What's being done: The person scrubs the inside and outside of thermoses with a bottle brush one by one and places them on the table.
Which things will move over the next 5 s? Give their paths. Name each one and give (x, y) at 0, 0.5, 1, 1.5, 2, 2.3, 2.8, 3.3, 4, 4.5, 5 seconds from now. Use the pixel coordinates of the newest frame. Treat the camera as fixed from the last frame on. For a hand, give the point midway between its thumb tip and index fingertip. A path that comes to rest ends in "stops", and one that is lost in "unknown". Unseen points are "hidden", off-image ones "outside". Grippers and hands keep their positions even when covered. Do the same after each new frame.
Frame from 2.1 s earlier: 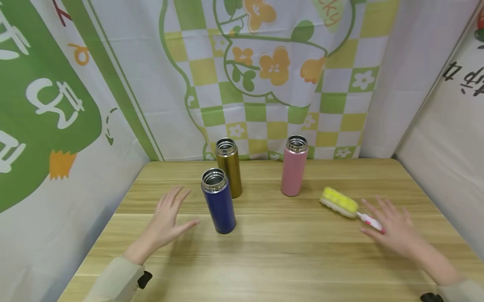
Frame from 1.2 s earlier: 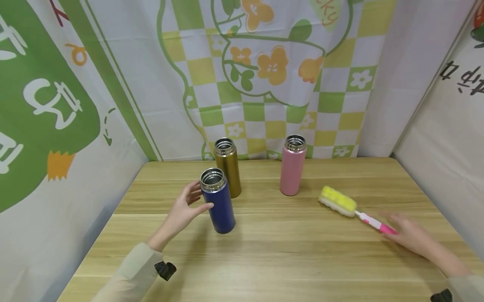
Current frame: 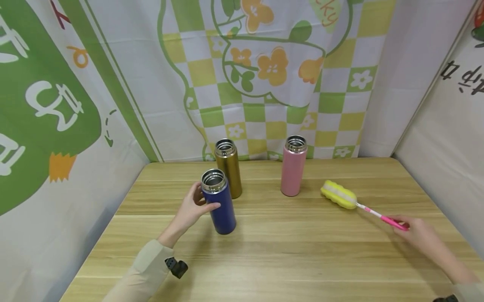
blue thermos: (219, 203) (220, 203) (220, 202) (220, 203) (220, 203) (220, 203) (225, 204) (248, 210) (269, 220) stops
yellow sponge bottle brush with pink handle: (365, 208) (365, 206) (367, 193) (365, 189) (345, 175) (333, 166) (323, 152) (328, 143) (334, 136) (322, 133) (307, 131)
left hand: (208, 191) (208, 191) (208, 191) (208, 191) (208, 191) (207, 191) (214, 192) (238, 196) (260, 204) (260, 207) (259, 209)
right hand: (381, 222) (380, 216) (391, 208) (397, 193) unknown

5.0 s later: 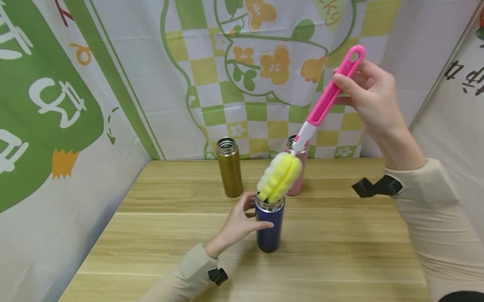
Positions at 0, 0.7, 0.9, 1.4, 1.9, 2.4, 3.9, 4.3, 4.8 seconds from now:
blue thermos: (269, 222) (269, 223) (269, 223) (269, 223) (269, 223) (269, 222) (270, 221) (265, 219) (260, 216)
yellow sponge bottle brush with pink handle: (309, 130) (291, 132) (291, 135) (287, 141) (280, 153) (272, 162) (272, 192) (278, 192) (289, 193)
left hand: (260, 208) (260, 208) (260, 208) (260, 208) (261, 209) (261, 208) (262, 215) (260, 215) (253, 215)
right hand: (326, 76) (292, 86) (291, 88) (287, 98) (276, 113) (264, 124) (265, 177) (277, 174) (297, 177)

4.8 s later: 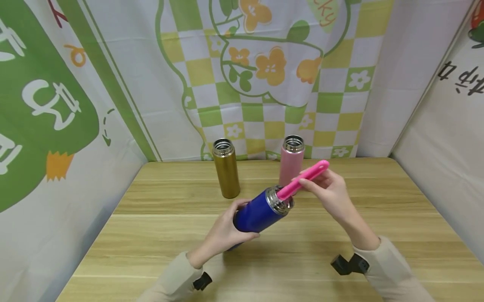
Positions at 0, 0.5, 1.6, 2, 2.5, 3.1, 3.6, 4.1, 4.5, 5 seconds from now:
blue thermos: (256, 216) (252, 218) (238, 225) (235, 227) (235, 227) (247, 225) (248, 225) (241, 223) (238, 226) (236, 226)
yellow sponge bottle brush with pink handle: (285, 194) (291, 197) (311, 199) (316, 200) (309, 203) (297, 205) (294, 208) (300, 203) (312, 203) (316, 200)
left hand: (249, 216) (243, 219) (234, 224) (233, 227) (232, 226) (243, 225) (243, 225) (237, 224) stops
right hand: (293, 177) (308, 180) (343, 181) (347, 183) (340, 187) (314, 194) (310, 199) (331, 186) (344, 186) (348, 184)

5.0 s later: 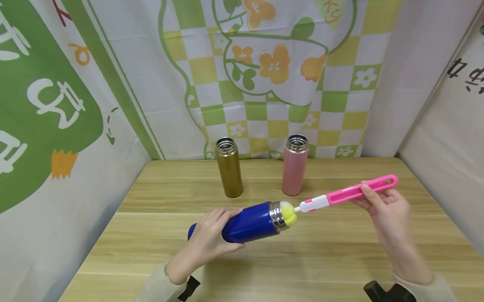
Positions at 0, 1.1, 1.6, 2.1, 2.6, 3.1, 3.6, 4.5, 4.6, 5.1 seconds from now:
blue thermos: (239, 226) (238, 224) (251, 226) (244, 224) (242, 226) (240, 226) (241, 226) (254, 225) (254, 225) (245, 224)
yellow sponge bottle brush with pink handle: (320, 201) (305, 204) (297, 208) (303, 204) (316, 202) (321, 201) (309, 204) (303, 211) (304, 209) (307, 206)
left hand: (237, 226) (236, 224) (247, 226) (241, 225) (239, 227) (238, 228) (239, 227) (251, 227) (251, 227) (243, 226)
right hand: (353, 186) (337, 189) (310, 200) (332, 187) (350, 184) (354, 184) (340, 186) (315, 202) (316, 199) (338, 191)

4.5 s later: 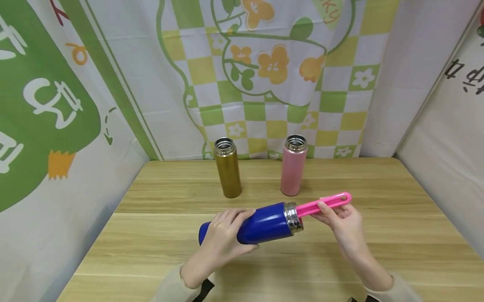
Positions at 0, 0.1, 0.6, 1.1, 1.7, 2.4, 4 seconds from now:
blue thermos: (253, 226) (253, 225) (244, 224) (242, 228) (242, 228) (247, 229) (235, 230)
yellow sponge bottle brush with pink handle: (302, 211) (303, 209) (305, 206) (316, 205) (322, 204) (300, 210) (315, 202)
left hand: (250, 227) (250, 227) (242, 226) (240, 230) (240, 230) (244, 230) (234, 231)
right hand: (314, 202) (314, 199) (337, 191) (350, 187) (354, 186) (322, 196) (346, 184)

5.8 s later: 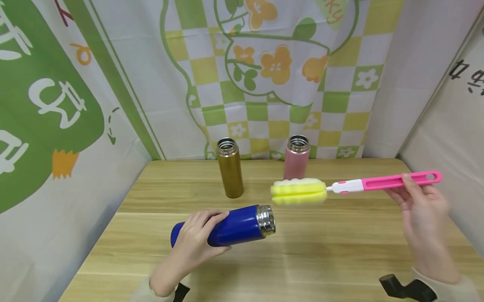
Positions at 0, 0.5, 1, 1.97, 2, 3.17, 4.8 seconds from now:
blue thermos: (225, 228) (230, 229) (230, 227) (228, 221) (228, 220) (231, 226) (232, 216)
yellow sponge bottle brush with pink handle: (355, 185) (341, 187) (342, 190) (343, 205) (343, 205) (344, 195) (345, 184)
left hand: (223, 228) (228, 230) (230, 228) (226, 221) (226, 220) (228, 227) (224, 207)
right hand: (393, 176) (377, 176) (379, 177) (375, 184) (375, 184) (376, 179) (378, 186)

